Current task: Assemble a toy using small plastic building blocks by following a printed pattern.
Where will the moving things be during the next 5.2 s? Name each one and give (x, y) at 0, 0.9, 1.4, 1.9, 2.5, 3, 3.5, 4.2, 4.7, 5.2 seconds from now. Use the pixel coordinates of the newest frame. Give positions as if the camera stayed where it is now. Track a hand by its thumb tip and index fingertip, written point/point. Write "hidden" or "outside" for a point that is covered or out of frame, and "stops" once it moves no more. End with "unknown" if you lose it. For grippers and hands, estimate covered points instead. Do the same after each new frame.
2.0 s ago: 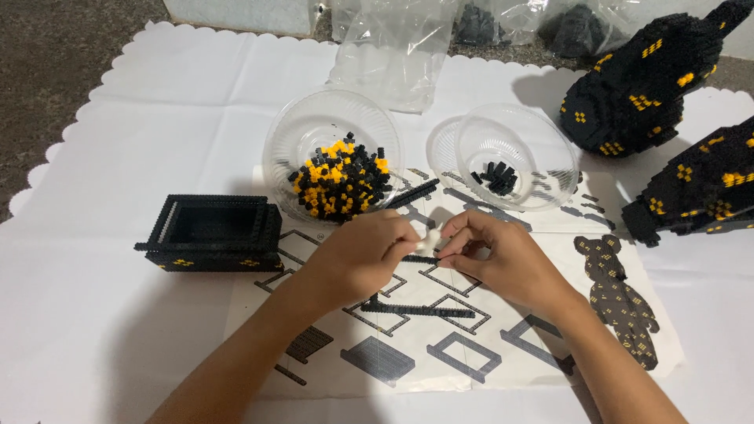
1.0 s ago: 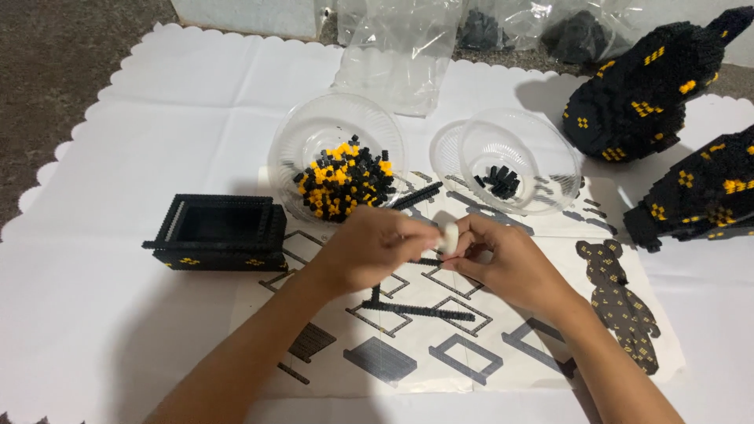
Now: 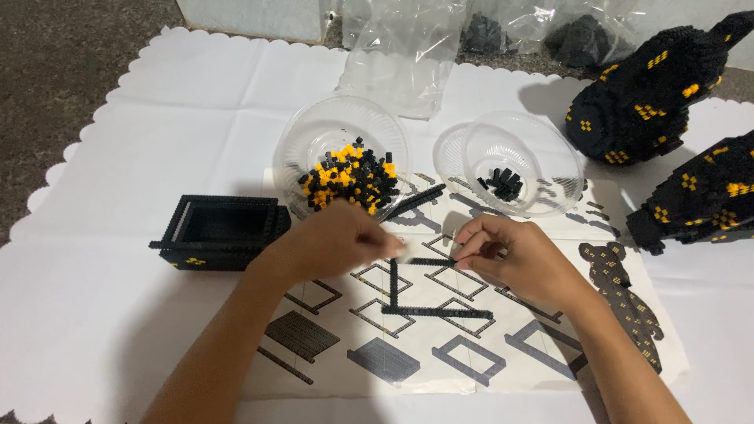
small white toy hammer: (403, 251) (395, 299) (425, 308) (439, 301) (460, 299) (454, 242) (417, 231) (388, 299) (464, 307) (448, 247)
black U-shaped brick frame: (426, 311) (428, 310) (441, 311) (428, 308) (438, 307) (424, 305) (421, 305) (422, 306) (433, 258) (427, 307)
left hand: (390, 253)/(395, 257) (391, 299)/(398, 294) (410, 306)/(420, 302) (421, 300)/(431, 301) (447, 295)/(457, 297) (438, 241)/(445, 242) (396, 237)/(408, 235) (379, 307)/(385, 297) (448, 302)/(457, 299) (437, 247)/(439, 252)
right hand: (466, 268)/(455, 249) (464, 266)/(453, 248) (465, 264)/(452, 247) (462, 265)/(451, 249) (456, 262)/(446, 244) (458, 262)/(450, 242) (453, 264)/(445, 244) (457, 261)/(447, 244) (456, 263)/(447, 247) (459, 263)/(447, 235)

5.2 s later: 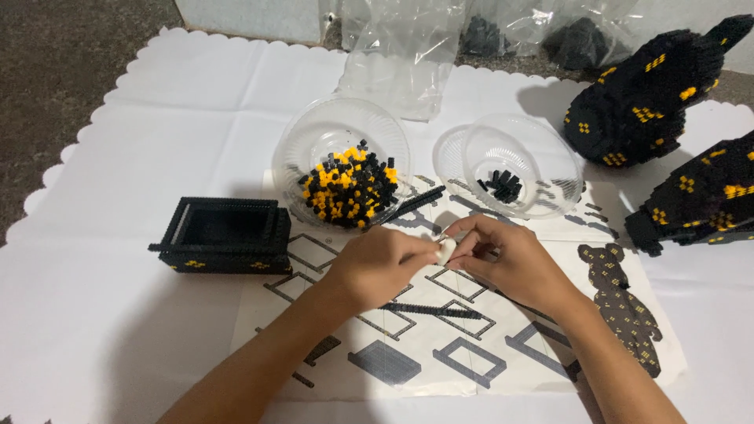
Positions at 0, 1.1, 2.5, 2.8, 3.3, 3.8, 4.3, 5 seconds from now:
small white toy hammer: (445, 250) (425, 221) stops
black U-shaped brick frame: (424, 310) (428, 296) (428, 304) (429, 310) (428, 309) (416, 299) (410, 303) (414, 316)
clear plastic bowl of black bricks: (521, 166) (521, 166) (513, 163) (504, 161) (488, 161) (495, 173) (500, 170) (500, 170)
left hand: (434, 250)/(436, 255) (419, 247)/(428, 243) (419, 246)/(423, 251) (421, 249)/(425, 254) (420, 250)/(425, 253) (418, 258)/(425, 248) (420, 260)/(422, 254) (428, 264)/(433, 261)
right hand: (456, 266)/(444, 237) (502, 229)/(501, 202) (504, 221)/(497, 202) (506, 208)/(498, 198) (531, 187)/(534, 175) (539, 188)/(536, 184) (473, 247)/(465, 227) (471, 253)/(462, 233)

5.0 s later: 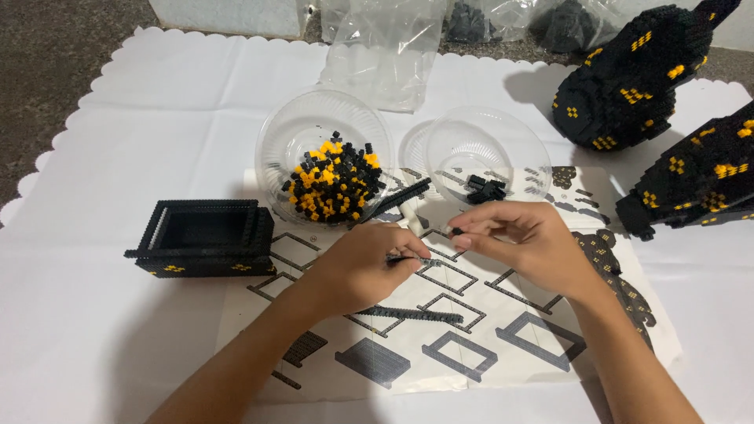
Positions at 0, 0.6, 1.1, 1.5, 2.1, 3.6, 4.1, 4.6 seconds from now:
black U-shaped brick frame: (405, 313) (404, 320) (400, 317) (406, 306) (421, 296) (417, 297) (420, 289) (421, 289)
small black brick: (456, 232) (449, 242) (449, 243) (473, 220) (454, 243) (454, 243) (452, 233) (453, 235)
left hand: (418, 261)/(423, 256) (424, 267)/(423, 265) (416, 262)/(422, 260) (417, 253)/(421, 248) (432, 242)/(442, 233) (427, 243)/(442, 234) (425, 238)/(439, 222) (427, 237)/(440, 226)
right hand: (461, 248)/(451, 227) (459, 256)/(441, 240) (456, 259)/(444, 238) (480, 237)/(468, 219) (464, 258)/(457, 242) (462, 252)/(454, 233) (465, 246)/(456, 225) (462, 249)/(456, 223)

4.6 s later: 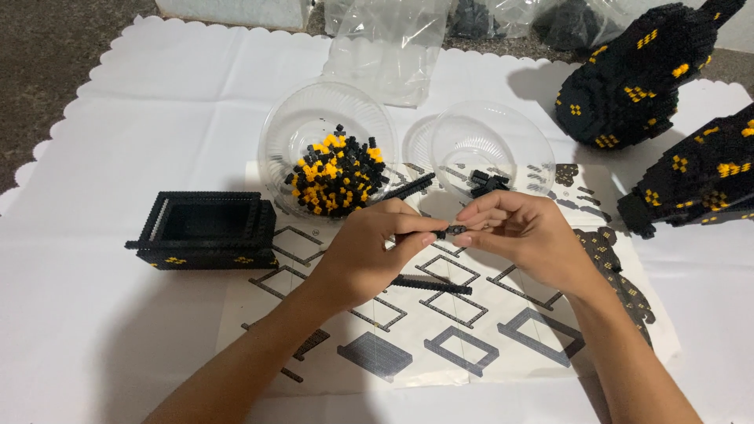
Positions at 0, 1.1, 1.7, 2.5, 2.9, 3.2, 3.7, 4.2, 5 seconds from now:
small white toy hammer: (414, 210) (414, 210) (414, 210) (414, 210) (414, 210) (414, 210) (414, 210) (414, 210) (448, 233)
black U-shaped brick frame: (424, 284) (422, 284) (424, 285) (423, 284) (422, 284) (422, 283) (420, 287) (404, 307) (400, 307)
left hand: (431, 232)/(444, 221) (426, 234)/(442, 226) (426, 235)/(442, 226) (427, 234)/(443, 227) (426, 235)/(445, 227) (425, 236)/(442, 226) (426, 233)/(439, 226) (403, 224)/(406, 222) (415, 237)/(420, 244)
right hand: (465, 244)/(459, 218) (463, 248)/(456, 221) (462, 248)/(455, 220) (461, 252)/(456, 223) (461, 252)/(457, 222) (461, 253)/(457, 222) (457, 257)/(450, 227) (445, 275)/(436, 243) (453, 256)/(451, 249)

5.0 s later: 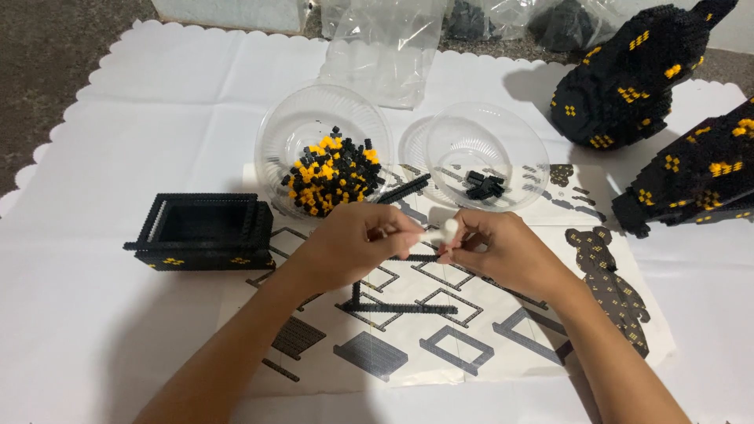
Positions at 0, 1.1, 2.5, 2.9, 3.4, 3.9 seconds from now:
small white toy hammer: (442, 233) (425, 219) (427, 230) (428, 217) (442, 239) (445, 238)
black U-shaped brick frame: (396, 307) (395, 307) (422, 294) (423, 295) (418, 301) (414, 306)
left hand: (410, 237)/(415, 245) (392, 223)/(401, 232) (402, 223)/(395, 241) (396, 225)/(398, 223) (427, 236)/(431, 237) (426, 240)/(436, 234)
right hand: (448, 256)/(447, 249) (451, 254)/(446, 253) (463, 253)/(452, 246) (475, 254)/(467, 244) (480, 246)/(466, 236) (490, 235)/(483, 235)

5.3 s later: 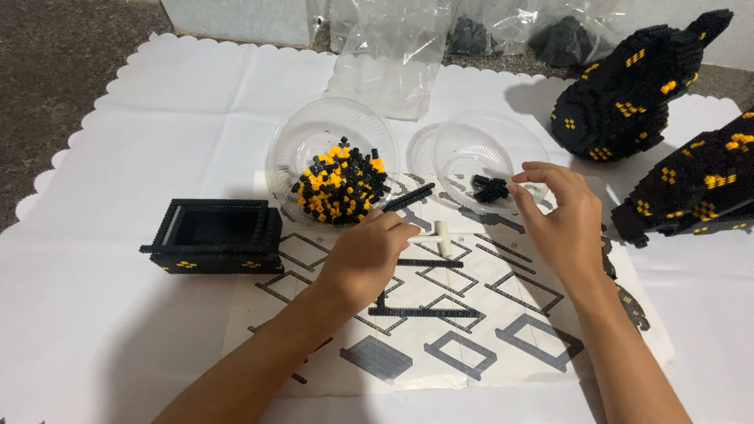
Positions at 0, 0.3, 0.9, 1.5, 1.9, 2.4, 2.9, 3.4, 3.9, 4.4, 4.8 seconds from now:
black U-shaped brick frame: (419, 312) (419, 312) (419, 312) (419, 312) (419, 312) (426, 315) (414, 282) (411, 270) (415, 279) (422, 278) (425, 282)
small black brick: hidden hidden hidden (495, 187) (446, 234) (487, 195) (489, 200) (482, 198) (466, 210) (449, 225) (443, 230)
left hand: (406, 242)/(412, 236) (391, 211)/(395, 188) (379, 208)/(390, 182) (407, 202)/(410, 187) (449, 238)/(453, 216) (441, 270)/(440, 251) (417, 230)/(421, 229) (417, 227)/(413, 215) (427, 237)/(427, 224) (430, 229)/(439, 219) (428, 226)/(440, 217)
right hand: (514, 185)/(517, 182) (512, 186)/(514, 183) (508, 189)/(509, 183) (499, 191)/(500, 185) (453, 242)/(449, 221) (497, 197)/(486, 191) (499, 194)/(482, 193) (489, 207)/(482, 193) (475, 223)/(465, 205) (457, 240)/(448, 217) (450, 249)/(443, 222)

